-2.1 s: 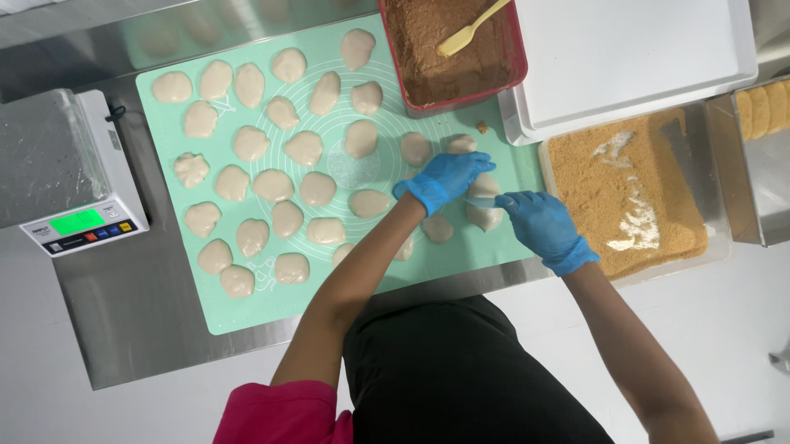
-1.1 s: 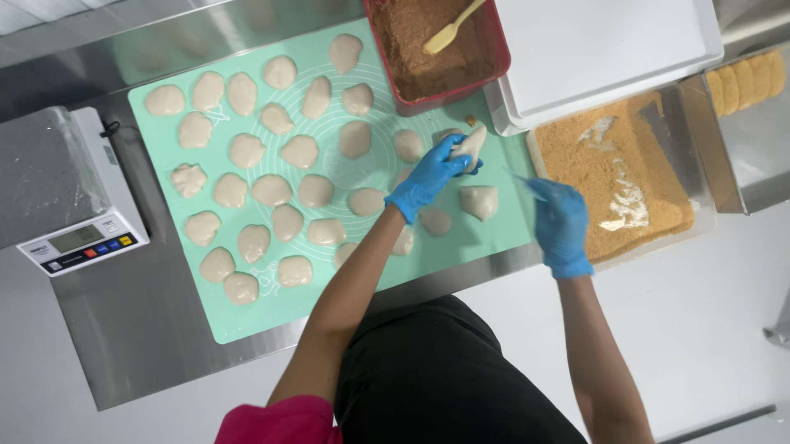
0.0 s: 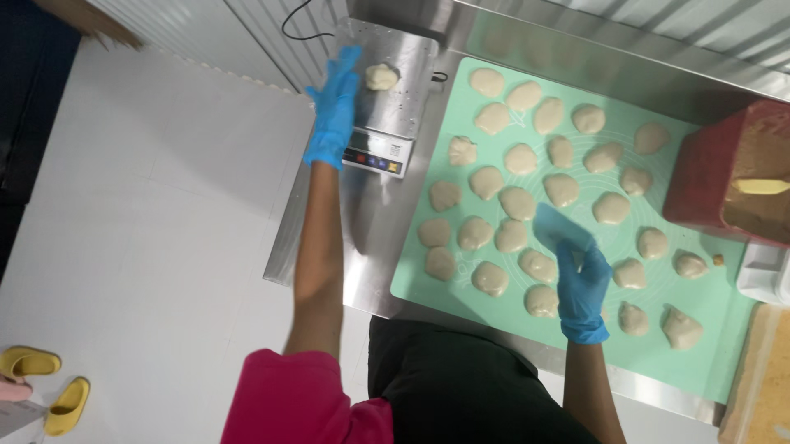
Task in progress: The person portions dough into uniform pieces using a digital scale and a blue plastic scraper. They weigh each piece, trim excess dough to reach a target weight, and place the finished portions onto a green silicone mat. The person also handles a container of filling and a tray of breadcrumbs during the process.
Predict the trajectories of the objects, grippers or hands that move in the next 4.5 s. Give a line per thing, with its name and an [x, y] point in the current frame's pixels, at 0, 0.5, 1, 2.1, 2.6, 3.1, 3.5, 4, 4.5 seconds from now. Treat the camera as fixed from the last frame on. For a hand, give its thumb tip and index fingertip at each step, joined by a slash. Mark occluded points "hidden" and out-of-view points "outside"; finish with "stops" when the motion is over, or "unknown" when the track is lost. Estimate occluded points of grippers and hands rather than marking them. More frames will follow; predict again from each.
blue plastic scraper: [562, 231] [541, 203] [495, 203] [375, 76] [505, 291] [502, 303] [511, 307] [536, 316] [507, 313]
piece of dough: [381, 76] [381, 76] [381, 76] [348, 81] [391, 62] stops
left hand: [351, 80]/[352, 57] [286, 190]/[291, 180] [323, 110]/[324, 95] [355, 90]/[352, 83] [444, 227]/[446, 217] [496, 243]/[503, 236] [495, 245]/[504, 242] [394, 106]/[398, 97] [475, 220]/[483, 208]
right hand: [563, 249]/[569, 237] [536, 230]/[563, 197] [508, 225]/[530, 191] [406, 96]/[396, 52] [497, 237]/[491, 227] [502, 253]/[503, 238] [504, 256]/[505, 241] [523, 255]/[520, 250] [513, 253]/[513, 241]

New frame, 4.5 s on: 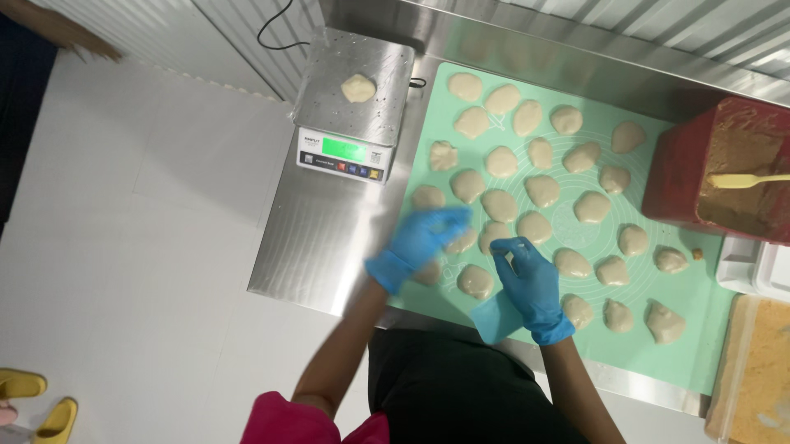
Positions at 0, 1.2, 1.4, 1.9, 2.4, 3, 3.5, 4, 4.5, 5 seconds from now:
blue plastic scraper: [496, 317] [535, 336] [570, 365] [664, 364] [675, 394] [722, 371] [706, 298] [669, 327] [683, 338] [707, 349]
piece of dough: [358, 88] [358, 88] [359, 81] [593, 253] [638, 232] [615, 228] stops
piece of dough: [664, 323] [664, 323] [664, 323] [664, 323] [664, 323] [664, 323] [629, 284] [584, 234] [347, 88] [366, 86]
left hand: [457, 228]/[465, 215] [380, 129]/[373, 98] [338, 88]/[339, 72] [556, 239]/[564, 234] [618, 214]/[614, 212] [686, 312]/[695, 295] [678, 312]/[682, 308] [584, 212]/[603, 210] [325, 65]/[336, 64] [281, 76]/[283, 55]
right hand: [497, 258]/[496, 245] [545, 276]/[545, 273] [589, 308]/[588, 306] [702, 329]/[709, 328] [721, 376]/[697, 367] [739, 389]/[752, 373] [700, 309]/[720, 305] [671, 335]/[688, 326] [688, 340]/[700, 339] [703, 356]/[719, 348]

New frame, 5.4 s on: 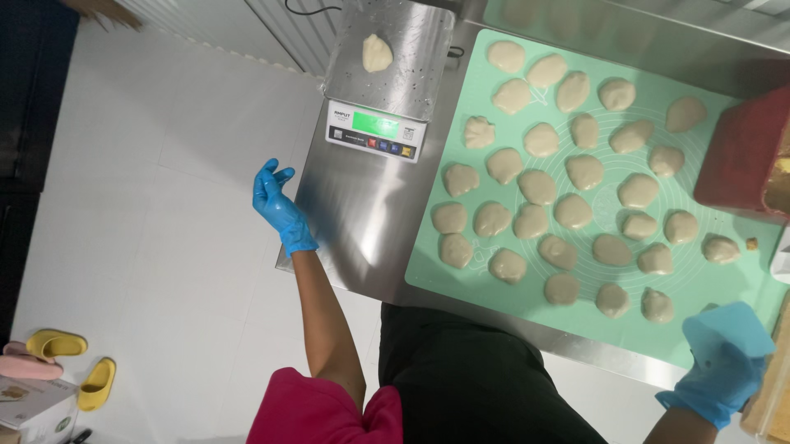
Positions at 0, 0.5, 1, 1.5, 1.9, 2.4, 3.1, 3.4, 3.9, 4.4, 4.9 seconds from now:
blue plastic scraper: [728, 335] [698, 321] [657, 273] [375, 57] [403, 75] [478, 260] [513, 283] [539, 305] [670, 348] [685, 348] [680, 365]
piece of dough: [377, 53] [377, 53] [377, 53] [362, 63] [377, 48] [377, 48] [377, 48] [377, 48] [378, 72] [681, 252] [691, 281]
left hand: [266, 173]/[274, 162] [281, 86]/[277, 64] [367, 96]/[355, 64] [363, 75]/[358, 65] [318, 106]/[317, 94] [466, 208]/[473, 202] [495, 227]/[502, 226] [462, 171]/[466, 162] [383, 83]/[373, 69] [688, 259]/[692, 243] [698, 278]/[698, 271]
right hand: [730, 341]/[747, 316] [703, 333]/[720, 310] [666, 291]/[689, 270] [401, 74]/[379, 26] [427, 98]/[420, 56] [475, 220]/[472, 202] [505, 238]/[504, 222] [534, 256]/[534, 246] [710, 318]/[710, 316] [711, 317]/[748, 299] [697, 322]/[716, 311]

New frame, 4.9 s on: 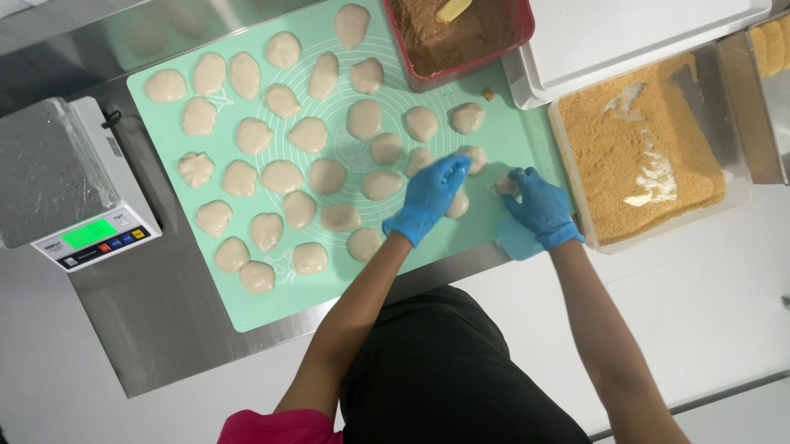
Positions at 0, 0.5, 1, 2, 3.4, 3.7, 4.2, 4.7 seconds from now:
blue plastic scraper: [518, 238] [484, 300] [454, 309] [352, 297] [636, 198] [710, 163] [715, 159] [706, 162]
small piece of dough: [506, 185] [461, 222] [70, 205] outside hidden hidden hidden hidden
white plastic tray lid: [642, 35] [642, 35] [642, 35] [642, 35] [642, 35] outside outside outside
left hand: [462, 170]/[465, 161] [446, 213]/[458, 210] [36, 200]/[5, 179] outside [542, 109]/[544, 94] [544, 107]/[541, 98] [542, 99]/[543, 97] [547, 96]/[547, 95]
right hand: [504, 195]/[513, 175] [461, 253]/[457, 224] [429, 266]/[429, 259] [363, 285]/[356, 283] [664, 193]/[644, 190] [744, 165]/[729, 161] [747, 152]/[731, 154] [732, 161]/[723, 159]

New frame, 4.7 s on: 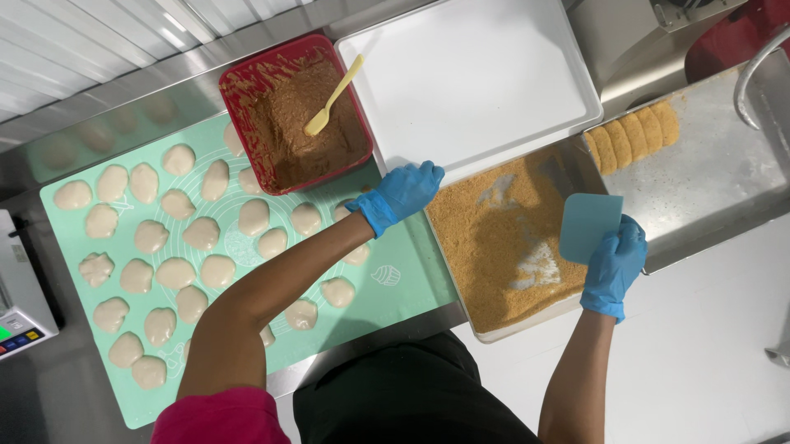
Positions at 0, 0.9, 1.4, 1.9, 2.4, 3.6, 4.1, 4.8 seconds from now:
blue plastic scraper: [590, 228] [594, 237] [596, 236] [591, 233] [596, 234] [614, 206] [439, 84] [477, 31]
white plastic tray lid: [467, 84] [467, 86] [468, 84] [466, 79] [477, 76] [443, 41] [416, 34] [429, 14]
left hand: [426, 176]/[423, 176] [432, 178]/[423, 171] [435, 168]/[426, 164] [438, 159]/[426, 148] [443, 140]/[428, 131] [420, 84]/[404, 65] [408, 68]/[391, 47] [404, 39]/[387, 20]
right hand: [610, 228]/[608, 225] [611, 249]/[616, 245] [615, 244]/[617, 245] [610, 242]/[612, 241] [619, 237]/[611, 243] [629, 221]/[627, 226] [439, 93]/[421, 99] [457, 34]/[452, 49]

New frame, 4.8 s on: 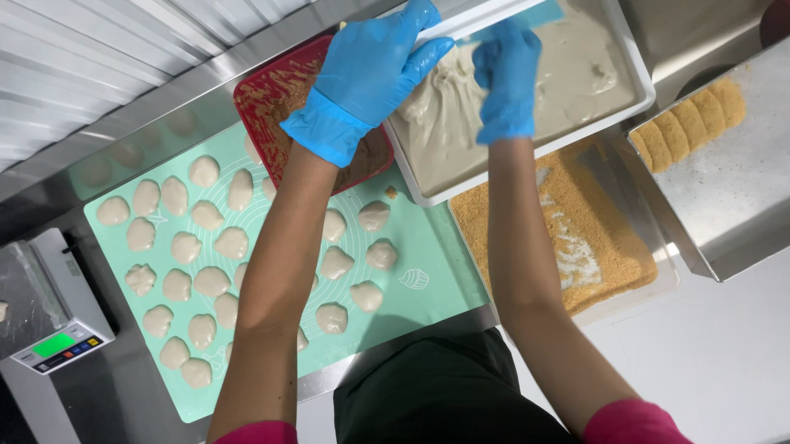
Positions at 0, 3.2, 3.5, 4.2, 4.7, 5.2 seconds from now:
blue plastic scraper: [525, 19] outside [513, 22] [481, 73] [564, 129] [576, 146]
white plastic tray lid: [475, 12] hidden outside stops
right hand: [501, 23]/[495, 40] outside [540, 3]/outside [505, 88]/[496, 44] [555, 161]/[595, 119] [594, 157]/[603, 133]

